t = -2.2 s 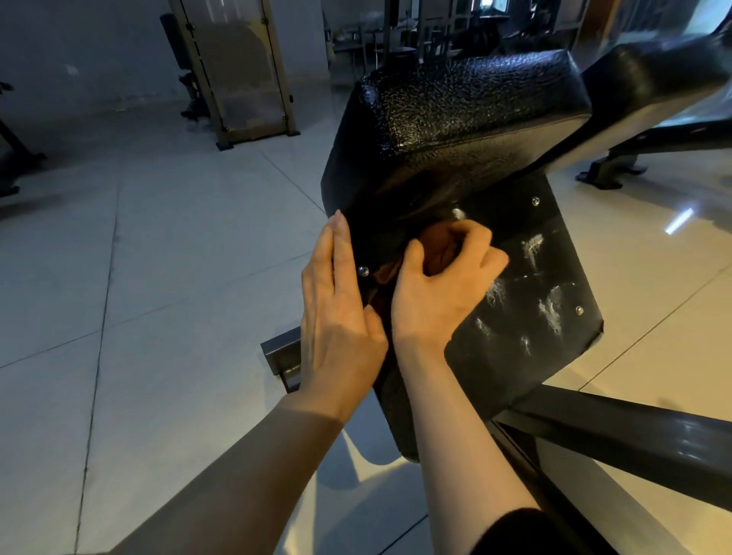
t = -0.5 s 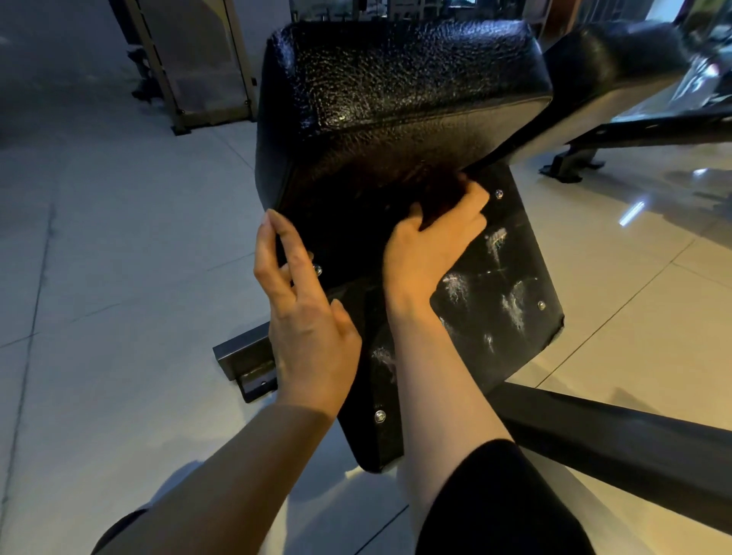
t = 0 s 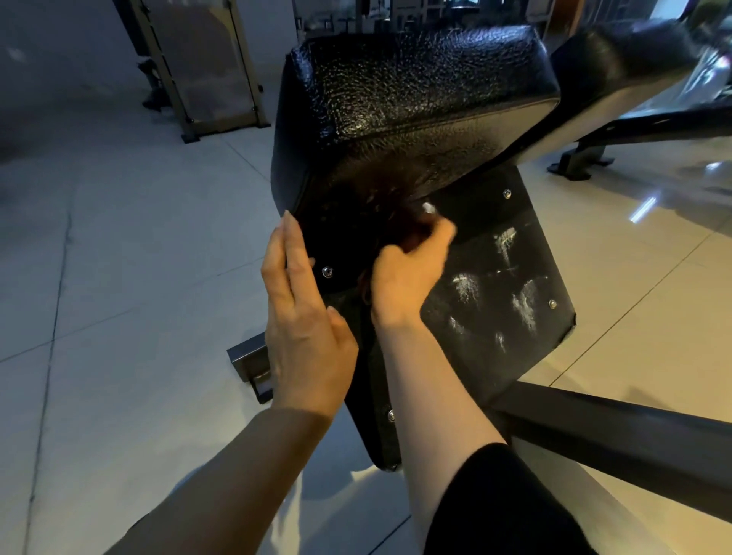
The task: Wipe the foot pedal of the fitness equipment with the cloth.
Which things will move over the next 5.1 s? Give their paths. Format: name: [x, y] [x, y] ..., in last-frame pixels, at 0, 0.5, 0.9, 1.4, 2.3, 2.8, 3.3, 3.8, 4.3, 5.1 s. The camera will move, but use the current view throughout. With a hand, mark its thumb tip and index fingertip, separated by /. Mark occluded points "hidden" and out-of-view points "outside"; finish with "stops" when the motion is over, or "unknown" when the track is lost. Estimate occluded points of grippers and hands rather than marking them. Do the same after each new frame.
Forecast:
dark red cloth: [405, 229] [343, 258] [302, 257] [308, 265] [326, 260] [345, 264] [387, 254] [451, 205] [384, 232] [373, 243]
left hand: [325, 308]/[284, 220] [287, 315]/[283, 228] [275, 305]/[255, 210] [311, 293]/[274, 219] [302, 292]/[280, 216] [273, 310]/[265, 217] [290, 308]/[278, 219] [317, 321]/[289, 229] [310, 297]/[291, 222] [306, 311]/[295, 227]
right hand: [395, 254]/[419, 219] [341, 275]/[362, 233] [308, 281]/[318, 246] [308, 286]/[308, 260] [325, 260]/[335, 238] [343, 264]/[355, 244] [374, 252]/[393, 237] [421, 224]/[467, 195] [351, 237]/[393, 203] [359, 252]/[385, 213]

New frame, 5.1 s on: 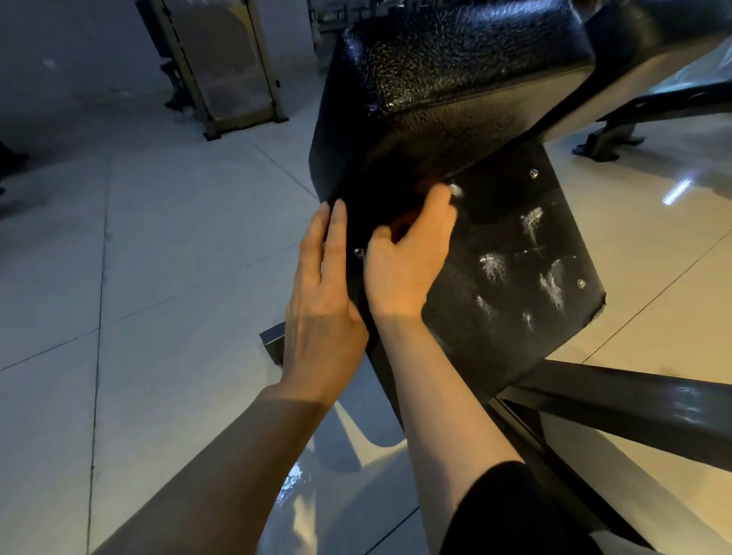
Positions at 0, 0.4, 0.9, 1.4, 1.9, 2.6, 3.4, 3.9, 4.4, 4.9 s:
dark red cloth: [406, 220] [415, 211] [435, 201] [436, 206] [402, 204] [369, 232] [422, 206] [368, 252] [340, 258] [399, 230]
left hand: [343, 286]/[334, 204] [353, 294]/[355, 208] [354, 295]/[356, 209] [332, 279]/[311, 206] [323, 272]/[312, 193] [360, 267]/[333, 204] [369, 286]/[348, 206] [375, 270]/[343, 207] [318, 246]/[320, 220] [344, 228]/[320, 179]
right hand: [392, 229]/[417, 190] [406, 233]/[421, 195] [421, 222]/[444, 191] [414, 228]/[447, 193] [384, 222]/[404, 186] [375, 246]/[382, 222] [395, 215]/[424, 184] [394, 241]/[383, 217] [347, 269]/[354, 200] [414, 211]/[431, 186]

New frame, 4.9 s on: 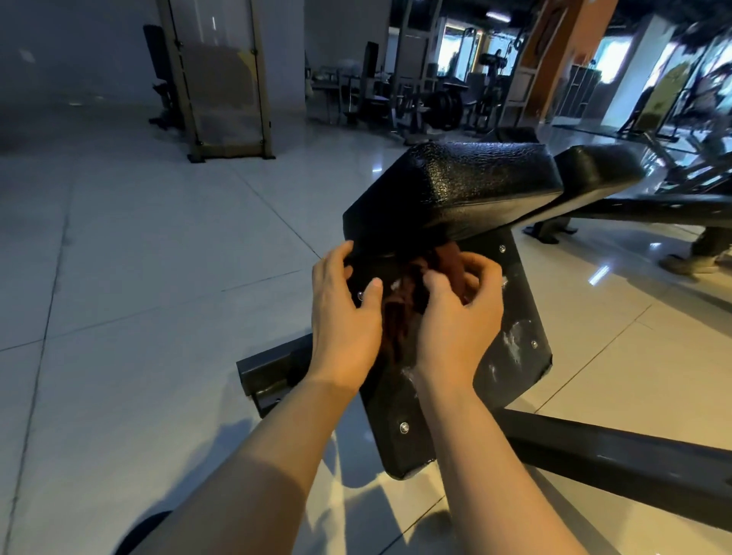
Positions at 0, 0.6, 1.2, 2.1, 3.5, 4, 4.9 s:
dark red cloth: [421, 284] [419, 289] [424, 266] [459, 264] [441, 259] [395, 267] [421, 315]
left hand: [375, 275]/[360, 234] [356, 298]/[361, 232] [359, 303]/[357, 235] [387, 316]/[360, 248] [355, 320]/[363, 249] [330, 305]/[339, 241] [356, 377]/[351, 321]
right hand: [436, 271]/[449, 255] [413, 283]/[440, 279] [419, 256]/[443, 242] [444, 261]/[468, 249] [426, 257]/[463, 245] [383, 263]/[417, 255] [419, 313]/[437, 298]

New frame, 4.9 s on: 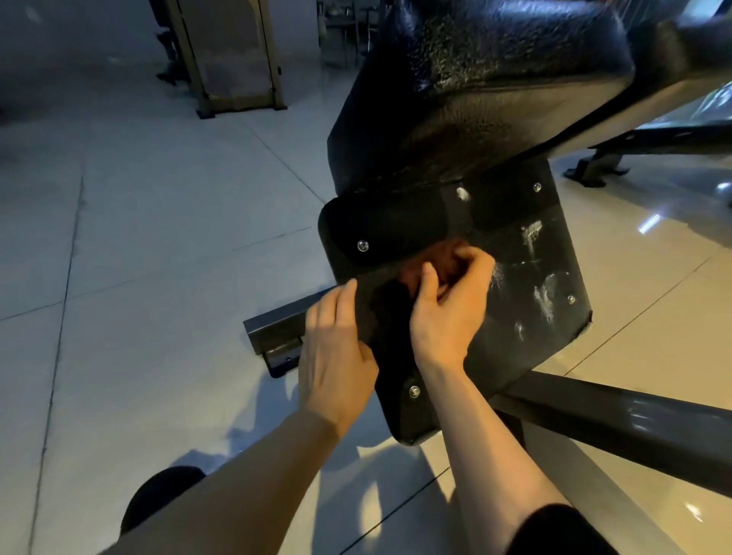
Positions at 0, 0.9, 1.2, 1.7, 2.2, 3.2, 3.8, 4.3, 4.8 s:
dark red cloth: [432, 267] [478, 358] [418, 305] [430, 331] [448, 347] [485, 345] [505, 340] [519, 340] [523, 330]
left hand: [357, 338]/[349, 275] [384, 339]/[380, 276] [376, 359]/[379, 290] [382, 357]/[386, 286] [376, 362]/[388, 295] [398, 309]/[423, 282] [392, 317]/[417, 288] [410, 307]/[421, 285] [416, 304]/[423, 287]
right hand: [430, 263]/[452, 245] [465, 358]/[484, 333] [395, 319]/[395, 281] [418, 353]/[425, 312] [432, 366]/[445, 330] [474, 360]/[500, 347] [494, 334]/[518, 329] [512, 345]/[527, 336] [511, 341]/[533, 323]

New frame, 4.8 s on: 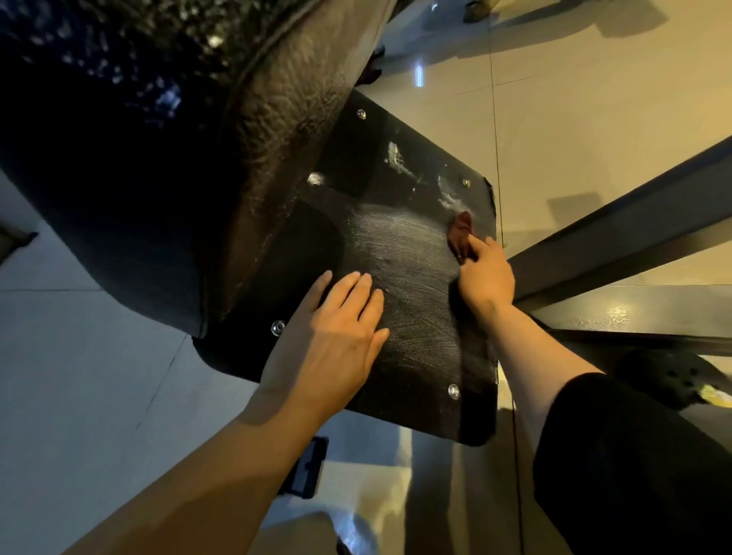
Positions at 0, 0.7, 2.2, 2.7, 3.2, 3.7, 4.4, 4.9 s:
dark red cloth: [464, 244] [464, 243] [473, 328] [480, 342] [482, 347] [388, 379] [503, 289] [361, 312]
left hand: [380, 324]/[366, 297] [379, 326]/[367, 300] [392, 422]/[386, 352] [405, 429]/[397, 366] [402, 413]/[392, 368] [370, 358]/[358, 339] [373, 317]/[378, 302] [331, 363]/[334, 331]
right hand: [467, 262]/[465, 231] [452, 253]/[456, 225] [471, 360]/[471, 316] [490, 380]/[481, 333] [500, 395]/[483, 343] [411, 373]/[376, 325] [495, 275]/[503, 263] [343, 335]/[354, 288]

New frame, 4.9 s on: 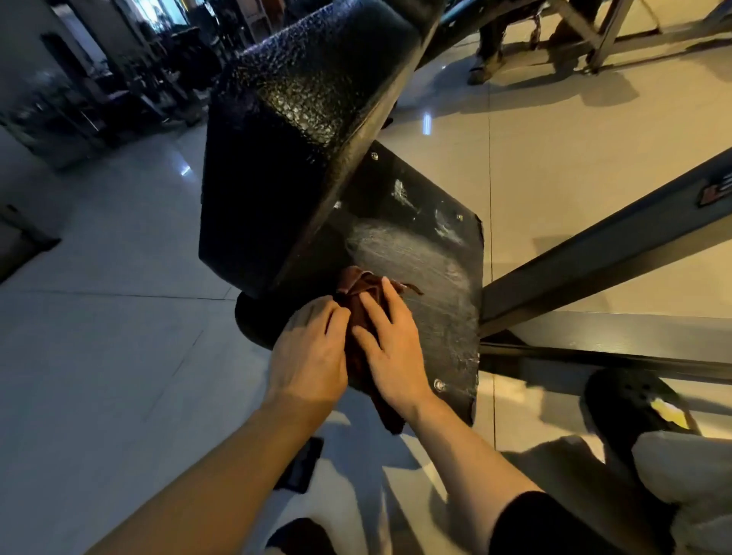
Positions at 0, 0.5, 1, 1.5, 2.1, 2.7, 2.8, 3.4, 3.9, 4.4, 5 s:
dark red cloth: [365, 309] [396, 280] [378, 250] [403, 231] [348, 209] [359, 208] [355, 204] [327, 239] [424, 269] [403, 262] [322, 269]
left hand: [337, 348]/[342, 323] [348, 325]/[353, 278] [346, 318]/[338, 282] [332, 289]/[329, 264] [330, 289]/[323, 256] [324, 300]/[316, 266] [323, 302]/[315, 270] [310, 341]/[308, 309] [333, 342]/[331, 304] [311, 356]/[292, 309] [291, 384]/[279, 327]
right hand: [350, 324]/[360, 291] [391, 279]/[398, 253] [364, 275]/[378, 243] [385, 241]/[400, 218] [340, 215]/[338, 185] [352, 218]/[360, 195] [341, 227]/[347, 208] [311, 271]/[311, 235] [402, 285]/[414, 262] [389, 277]/[404, 254] [313, 307]/[308, 272]

